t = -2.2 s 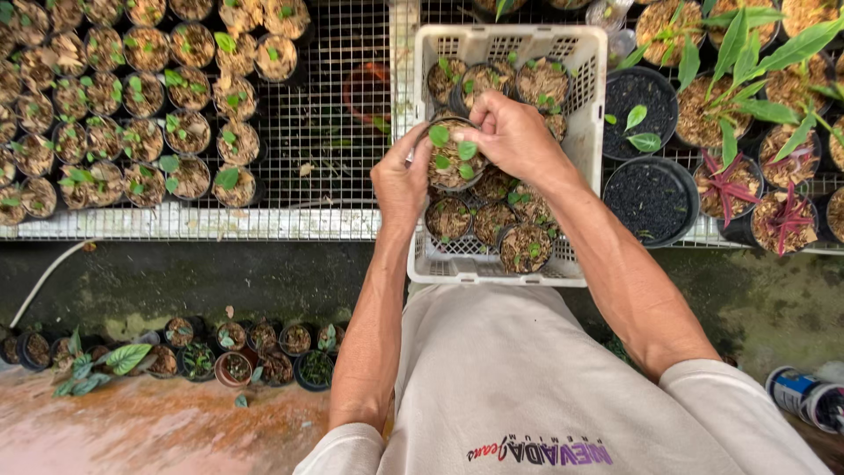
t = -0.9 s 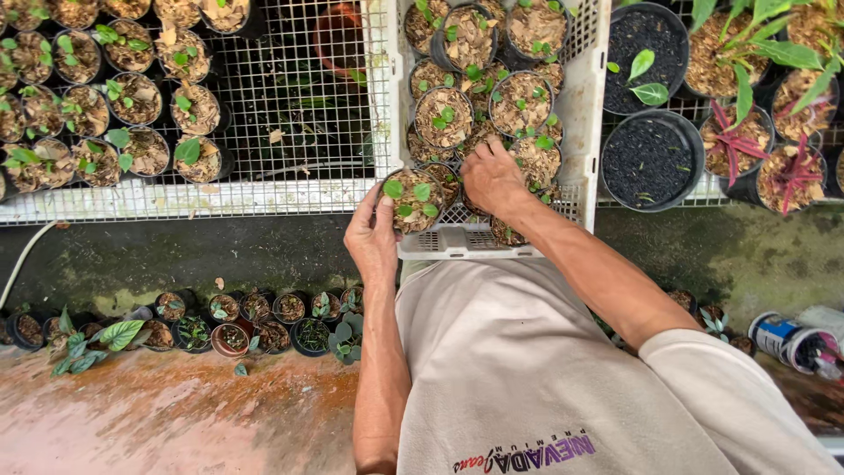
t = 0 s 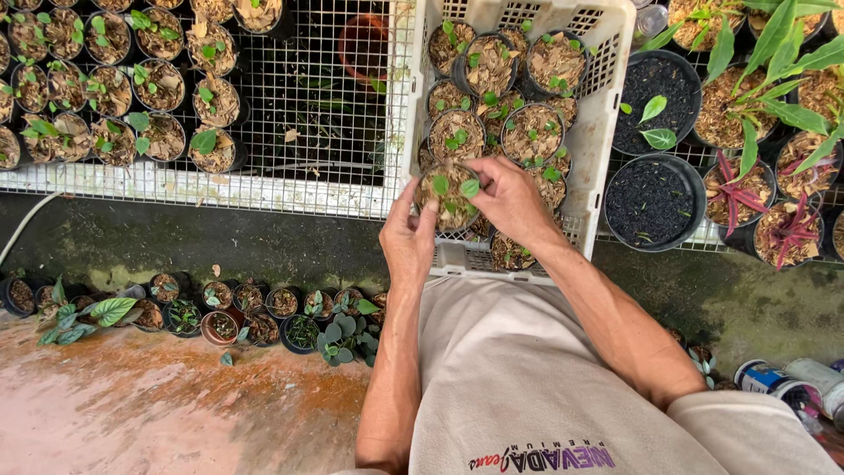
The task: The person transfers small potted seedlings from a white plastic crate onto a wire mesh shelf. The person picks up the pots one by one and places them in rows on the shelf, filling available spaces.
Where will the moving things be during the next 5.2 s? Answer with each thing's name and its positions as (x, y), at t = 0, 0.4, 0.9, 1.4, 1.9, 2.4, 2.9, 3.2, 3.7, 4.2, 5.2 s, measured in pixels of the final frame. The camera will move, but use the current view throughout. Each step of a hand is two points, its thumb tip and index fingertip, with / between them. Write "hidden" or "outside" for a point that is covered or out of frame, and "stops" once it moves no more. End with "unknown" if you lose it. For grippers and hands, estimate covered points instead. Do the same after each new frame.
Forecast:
small black pot with round-leaved seedling: (448, 195) (547, 219) (563, 199) (554, 185) (486, 159) (335, 156) (311, 160) (305, 164) (295, 148) (332, 119) (338, 82)
small black seedling pot: (456, 137) (456, 137) (458, 143) (466, 131) (312, 110) (240, 71) (234, 68) (231, 66) (237, 67) (245, 34) (245, 34)
left hand: (433, 204)/(415, 178) (422, 163)/(414, 150) (432, 142)/(430, 141) (432, 131)/(434, 132) (289, 126)/(295, 118) (240, 97)/(243, 94) (244, 97)/(244, 93) (244, 95)/(244, 91) (253, 94)/(254, 94) (292, 116)/(297, 112) (456, 5)/outside
right hand: (463, 190)/(463, 169) (566, 200)/(557, 186) (584, 180)/(580, 166) (574, 161)/(569, 147) (495, 129)/(490, 114) (333, 128)/(332, 113) (308, 137)/(311, 128) (301, 140)/(304, 131) (298, 131)/(303, 123) (353, 116)/(350, 103) (572, 107)/(576, 93)

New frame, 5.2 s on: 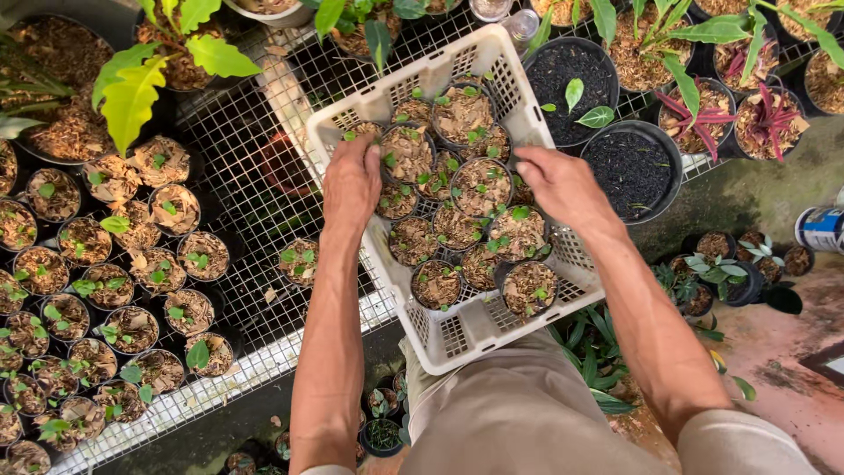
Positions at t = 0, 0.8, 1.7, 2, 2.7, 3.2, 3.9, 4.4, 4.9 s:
small black seedling pot with coarse chips: (406, 153) (402, 154) (416, 149) (456, 166) (636, 190) (659, 151) (464, 106) (277, 155) (266, 138)
small black seedling pot: (480, 186) (481, 188) (507, 189) (513, 227) (648, 270) (667, 232) (515, 189) (349, 213) (327, 195)
small black seedling pot: (463, 113) (463, 113) (463, 113) (463, 113) (472, 111) (477, 98) (298, 160) (225, 139) (207, 130)
left hand: (375, 148)/(372, 135) (380, 140)/(382, 137) (391, 137)/(388, 127) (435, 145)/(437, 143) (452, 119)/(441, 118) (454, 113)/(454, 104) (267, 190)/(264, 179) (223, 164)/(222, 166) (208, 151)/(210, 155)
right hand: (523, 167)/(517, 150) (510, 169)/(503, 161) (528, 162)/(511, 153) (531, 195)/(504, 182) (677, 236)/(665, 215) (698, 192)/(688, 175) (499, 147)/(490, 136) (306, 188)/(292, 177) (292, 171)/(284, 162)

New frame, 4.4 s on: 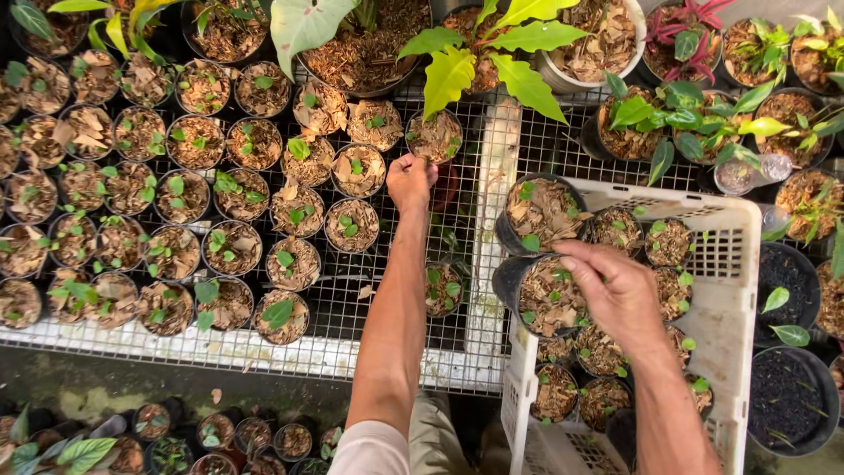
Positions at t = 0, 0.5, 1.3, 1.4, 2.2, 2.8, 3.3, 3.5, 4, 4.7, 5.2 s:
small black seedling pot with coarse chips: (546, 214) (518, 179) (482, 143) (463, 163) (316, 327) (322, 313) (331, 301) (329, 273) stops
small black seedling pot: (554, 296) (521, 260) (494, 207) (486, 231) (360, 352) (361, 348) (357, 352) (343, 352) (350, 301) (393, 161) (397, 156)
small black seedling pot: (434, 136) (424, 117) stops
left hand: (422, 156)/(416, 156) (417, 137)/(411, 139) (419, 204)/(416, 189) (406, 242)/(405, 222) (303, 397)/(303, 382) (310, 390)/(308, 376) (313, 391)/(310, 378) (313, 388)/(307, 375) (343, 342)/(353, 330) (416, 199)/(419, 199) (422, 191)/(425, 194)
right hand: (564, 265)/(558, 247) (531, 228)/(525, 214) (491, 187)/(485, 171) (477, 211)/(473, 194) (338, 351)/(338, 338) (341, 336)/(340, 325) (350, 329)/(347, 317) (349, 324)/(344, 311) (445, 363)/(436, 339) outside outside

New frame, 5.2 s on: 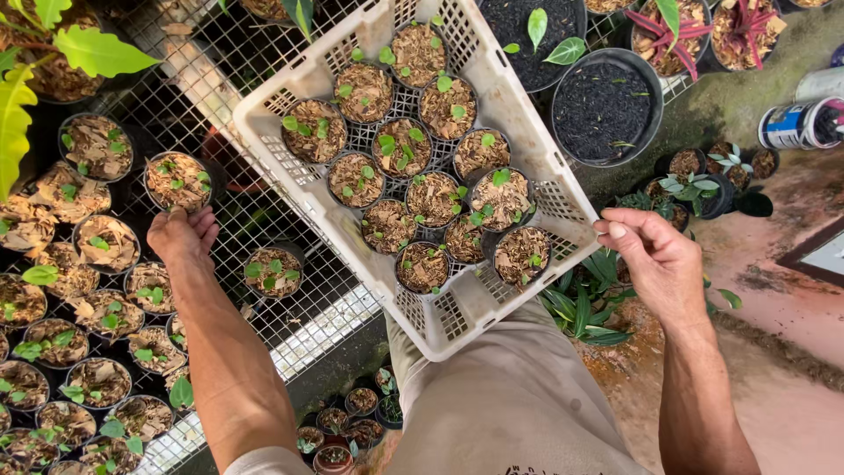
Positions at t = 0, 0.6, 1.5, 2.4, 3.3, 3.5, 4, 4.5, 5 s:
small black seedling pot: (500, 199) (500, 199) (507, 177) (308, 368) (259, 400) (253, 390) (246, 370) (254, 378) (247, 386)
small black pot with tiny seedling: (522, 256) (525, 241) (516, 238) (631, 224) (318, 367) (319, 344) (318, 319) stops
left hand: (174, 207)/(185, 205) (162, 200)/(147, 187) (487, 165)/(486, 158) (289, 394)/(299, 391) (246, 428)/(248, 419) (238, 415)/(239, 405) (233, 397)/(237, 390) (240, 407)/(242, 397) (232, 422)/(230, 411)
right hand: (615, 228)/(607, 213) (567, 228)/(564, 208) (549, 220)/(541, 207) (670, 209)/(654, 193) (311, 354)/(301, 348) (307, 326)/(306, 325) (308, 303)/(305, 298) (263, 314)/(257, 297) (239, 296)/(234, 278)

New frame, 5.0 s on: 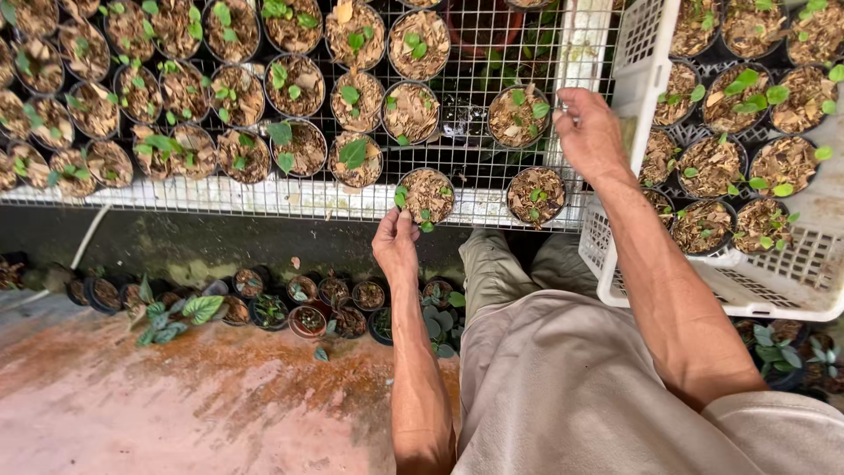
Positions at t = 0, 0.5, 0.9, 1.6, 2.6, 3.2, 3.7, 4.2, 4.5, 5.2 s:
small black pot with round-leaved seedling: (518, 116) (518, 116) (518, 116) (518, 116) (518, 116) (518, 116) (512, 116) (513, 113) (514, 113) (395, 191)
small black seedling pot: (425, 195) (420, 196) (419, 184) (423, 142) (476, 21) outside outside outside outside outside
left hand: (404, 212)/(399, 203) (399, 214)/(394, 207) (396, 202)/(390, 194) (395, 162)/(389, 155) (451, 54)/(447, 49) (480, 2)/(474, 4) outside outside (472, 40)/(459, 31) (385, 216)/(377, 206)
right hand: (556, 117)/(558, 98) (562, 98)/(554, 87) (556, 62)/(555, 50) outside outside (562, 8)/(551, 4) (528, 70)/(523, 69) (539, 78)/(531, 73) (536, 83)/(530, 80) (412, 176)/(406, 171)

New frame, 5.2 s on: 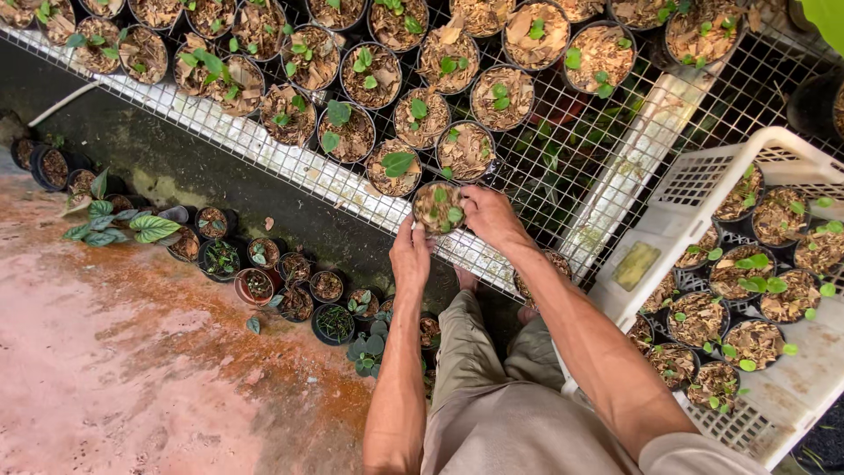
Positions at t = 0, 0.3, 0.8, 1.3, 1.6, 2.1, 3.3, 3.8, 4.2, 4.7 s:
small black pot with tiny seedling: (546, 270) (546, 270) (546, 270) (544, 275) (544, 238) (562, 108) stops
left hand: (419, 226)/(413, 212) (408, 219)/(404, 207) (404, 221)/(400, 207) (521, 286)/(511, 267) (510, 261)/(503, 242) (533, 208)/(518, 185) (565, 192)/(559, 172) (695, 328)/(697, 314) (719, 369)/(719, 353) (685, 359)/(679, 343)
right hand: (466, 203)/(460, 195) (458, 201)/(453, 187) (470, 203)/(467, 190) (552, 259)/(545, 248) (567, 223)/(559, 217) (588, 119)/(586, 113) (662, 243)/(651, 226) outside (808, 343)/(810, 327) (755, 318)/(762, 303)

